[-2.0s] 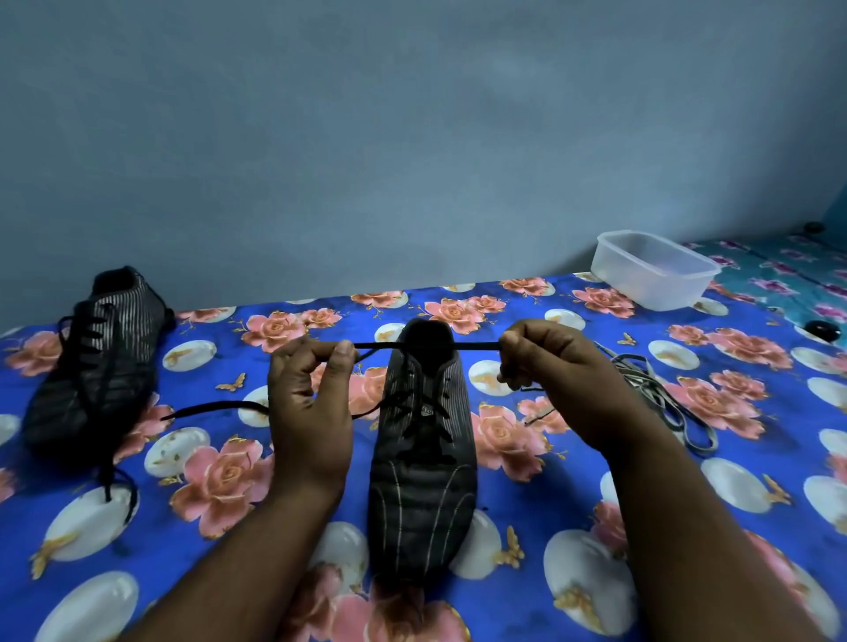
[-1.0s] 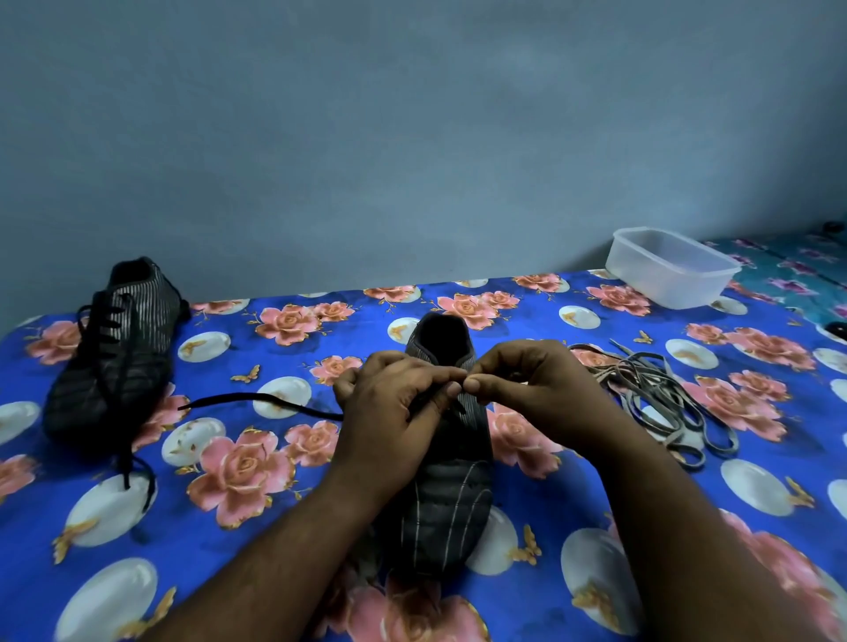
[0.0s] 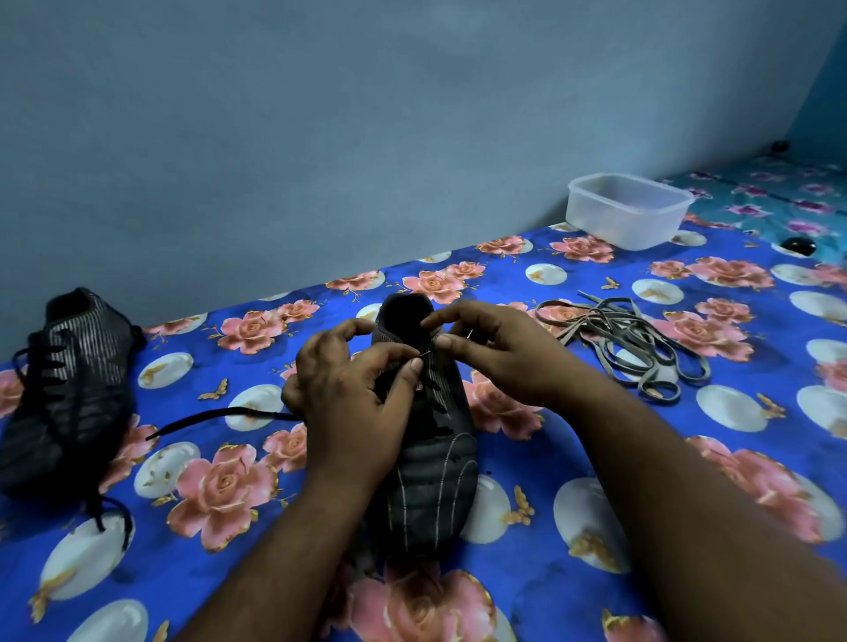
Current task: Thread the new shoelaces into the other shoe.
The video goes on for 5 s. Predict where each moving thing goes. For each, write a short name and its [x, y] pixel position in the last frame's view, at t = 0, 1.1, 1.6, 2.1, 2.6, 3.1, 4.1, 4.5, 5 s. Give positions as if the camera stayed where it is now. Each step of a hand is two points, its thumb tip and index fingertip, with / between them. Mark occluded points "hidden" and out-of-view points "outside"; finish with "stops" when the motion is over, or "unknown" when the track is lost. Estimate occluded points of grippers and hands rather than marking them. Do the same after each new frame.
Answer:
black shoelace: [426, 360] [430, 375] [432, 370] [461, 358] [428, 373] [426, 373] [433, 371] [430, 372] [404, 372]
left hand: [415, 363]/[415, 355] [415, 379]/[421, 368] [421, 369]/[419, 351] [354, 359]/[369, 354] [375, 365]/[377, 392] [368, 357]/[340, 400] [381, 362]/[393, 325] [377, 363]/[399, 319] [376, 365]/[386, 337]
right hand: [441, 341]/[428, 331] [439, 378]/[443, 369] [443, 367]/[446, 368] [600, 271]/[592, 273] [455, 360]/[461, 354] [500, 318]/[512, 314] [480, 338]/[497, 333] [483, 322]/[463, 319] [417, 355]/[416, 349]

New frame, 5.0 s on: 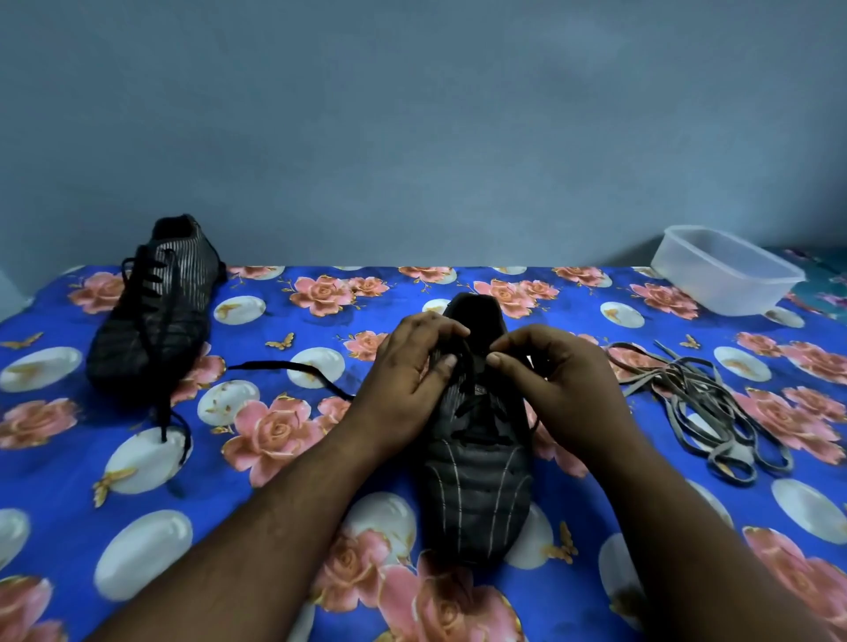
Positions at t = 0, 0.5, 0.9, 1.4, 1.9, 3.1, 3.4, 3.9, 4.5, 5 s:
black striped shoe: [476, 430] [483, 450] [486, 446] [487, 450] [488, 451] [488, 455] stops
black shoelace: [476, 373] [482, 387] [493, 385] [494, 384] [491, 385] [483, 383] [490, 390] [486, 384] [488, 386] [493, 389]
left hand: [448, 359]/[464, 334] [470, 371]/[486, 350] [467, 370]/[480, 347] [473, 371]/[485, 346] [473, 371]/[487, 342] [409, 323]/[413, 324] [459, 347]/[452, 331] [377, 314]/[378, 321] [440, 343]/[435, 346] [455, 351]/[454, 347]
right hand: [493, 360]/[494, 354] [490, 369]/[488, 363] [521, 336]/[514, 335] [507, 357]/[502, 352] [495, 363]/[491, 368] [533, 346]/[517, 352] [531, 345]/[516, 348] [531, 346]/[518, 348] [526, 346]/[516, 352] [527, 366]/[529, 364]

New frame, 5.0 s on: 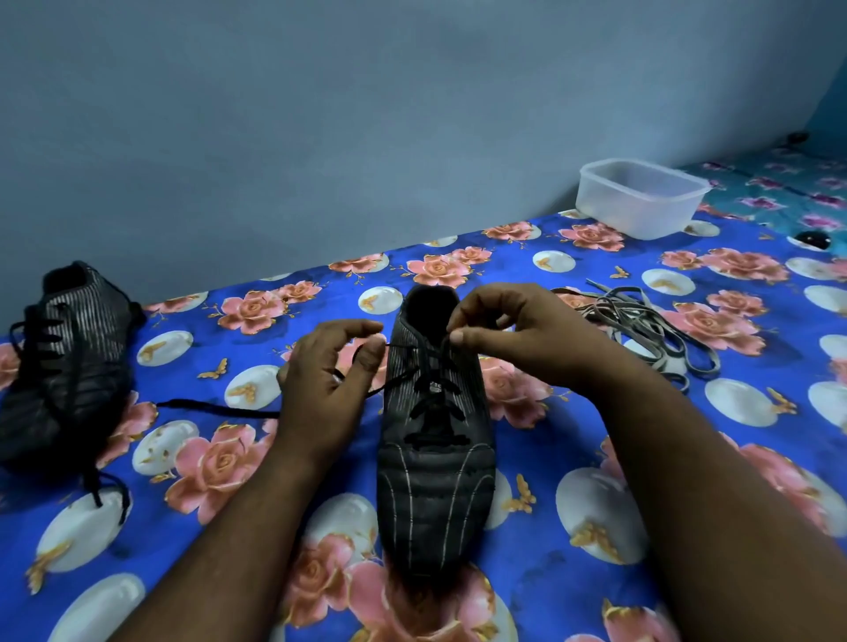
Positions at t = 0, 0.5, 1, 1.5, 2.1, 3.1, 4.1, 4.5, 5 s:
black shoelace: [426, 367] [426, 378] [421, 373] [413, 371] [423, 373] [414, 361] [383, 347] [402, 363] [401, 365]
left hand: [377, 339]/[381, 334] [388, 338]/[393, 357] [398, 347]/[401, 353] [393, 339]/[396, 348] [405, 354]/[404, 344] [345, 348]/[350, 346] [221, 358]/[229, 345] [333, 345]/[331, 342] [364, 371]/[356, 393]
right hand: [453, 336]/[455, 333] [426, 348]/[423, 352] [422, 348]/[416, 347] [413, 342]/[409, 342] [417, 343]/[413, 343] [429, 345]/[435, 356] [440, 328]/[433, 343] [481, 278]/[462, 290] [418, 384]/[412, 348]

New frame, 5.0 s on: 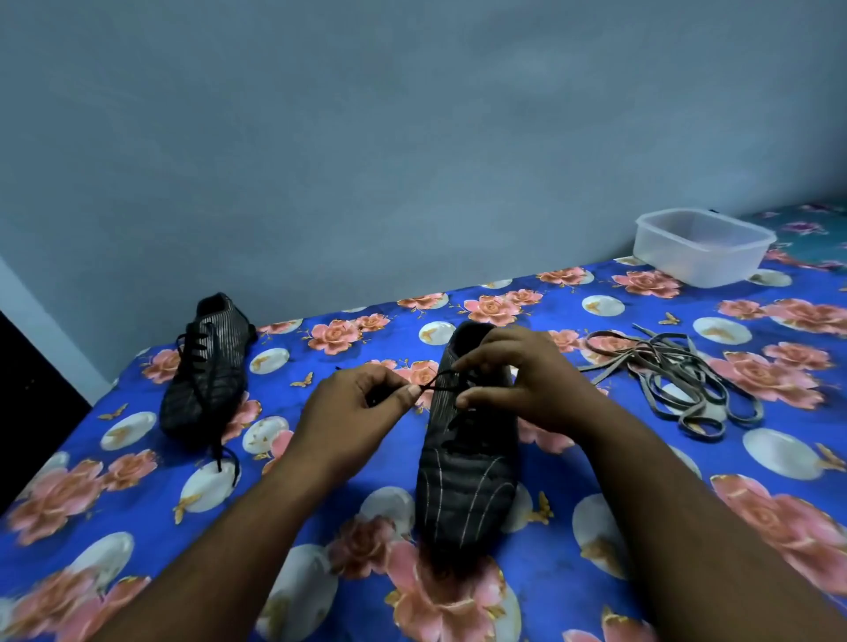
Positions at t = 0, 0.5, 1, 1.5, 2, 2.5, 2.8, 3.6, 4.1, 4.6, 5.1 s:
black shoelace: [443, 385] [456, 380] [484, 367] [491, 364] [467, 395] [475, 386] [480, 374] [485, 355] [472, 376] stops
left hand: [414, 387]/[407, 404] [439, 362]/[458, 363] [468, 388]/[469, 388] [469, 385]/[474, 380] [469, 379]/[471, 382] [470, 383]/[470, 385] [460, 385]/[458, 391] [445, 355]/[447, 367] [475, 376]/[471, 379] [436, 361]/[438, 368] [463, 365]/[465, 367]
right hand: [456, 401]/[454, 372] [457, 371]/[460, 367] [502, 333]/[506, 331] [590, 290]/[585, 298] [462, 369]/[458, 366] [477, 375]/[478, 374] [510, 355]/[515, 365] [519, 321]/[525, 337] [474, 363]/[480, 374] [495, 358]/[494, 365] [480, 367]/[484, 368]

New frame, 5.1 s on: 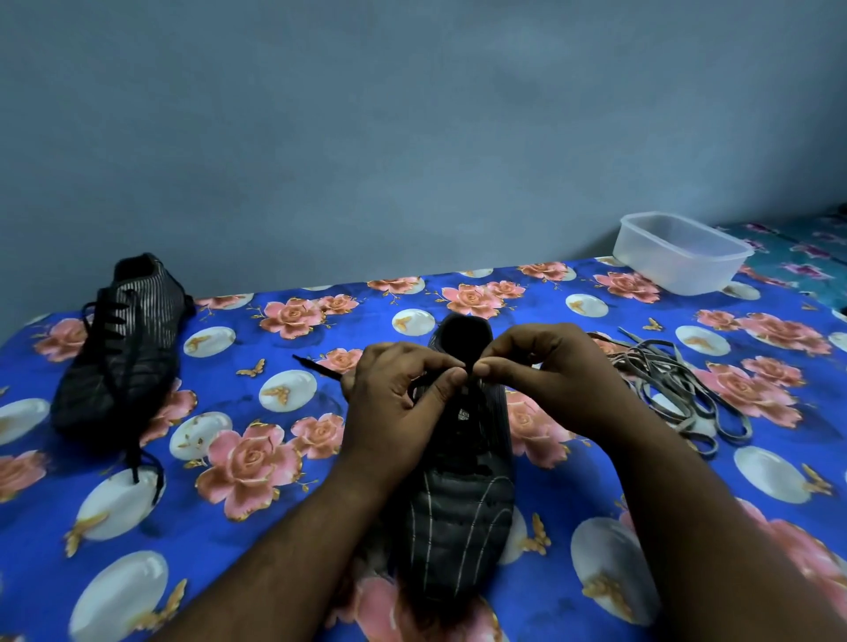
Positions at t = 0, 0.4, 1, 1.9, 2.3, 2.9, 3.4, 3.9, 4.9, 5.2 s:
black striped shoe: [458, 461] [461, 462] [464, 464] [461, 463] [461, 463] [455, 453] [456, 450] [456, 450] [461, 441] [462, 443]
left hand: [459, 366]/[459, 368] [469, 366]/[472, 347] [467, 369]/[469, 361] [471, 382]/[474, 376] [472, 381]/[475, 375] [423, 359]/[431, 341] [420, 360]/[419, 365] [414, 355]/[416, 376] [450, 388]/[434, 365] [457, 403]/[431, 361]
right hand: [478, 370]/[481, 370] [476, 369]/[475, 374] [490, 360]/[475, 359] [493, 379]/[487, 364] [489, 396]/[488, 382] [513, 361]/[511, 363] [589, 313]/[594, 309] [512, 361]/[517, 360] [484, 387]/[496, 368] [472, 408]/[494, 373]

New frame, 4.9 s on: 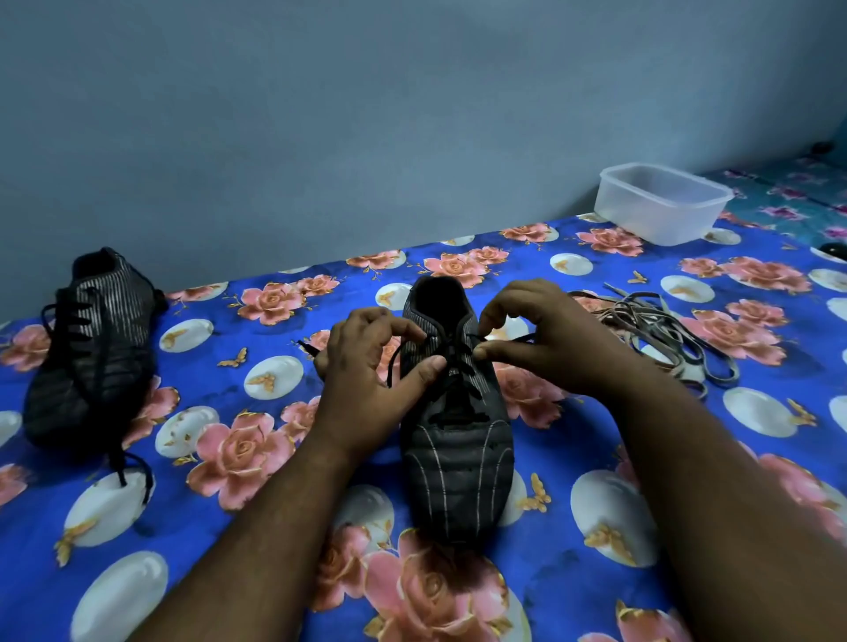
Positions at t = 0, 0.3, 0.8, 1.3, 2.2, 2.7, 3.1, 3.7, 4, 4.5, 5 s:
black striped shoe: [454, 410] [456, 412] [455, 413] [452, 410] [452, 410] [452, 410] [460, 404] [466, 377] [482, 373] stops
black shoelace: [454, 357] [452, 356] [449, 361] [450, 347] [455, 408] [457, 444] [469, 364] stops
left hand: [438, 358]/[421, 336] [446, 372]/[417, 332] [442, 389]/[413, 369] [402, 340]/[403, 347] [432, 491]/[454, 488] [429, 556]/[444, 559] [466, 488]/[447, 459] [431, 460]/[393, 417] [194, 437]/[176, 416] [43, 401]/[36, 385] [79, 402]/[79, 395]
right hand: [473, 354]/[484, 334] [463, 376]/[483, 339] [463, 392]/[488, 377] [490, 327]/[497, 329] [487, 460]/[487, 495] [490, 502]/[538, 532] [509, 454]/[518, 436] [496, 400]/[499, 377] [282, 410]/[310, 380] [81, 366]/[175, 330] [97, 398]/[117, 384]

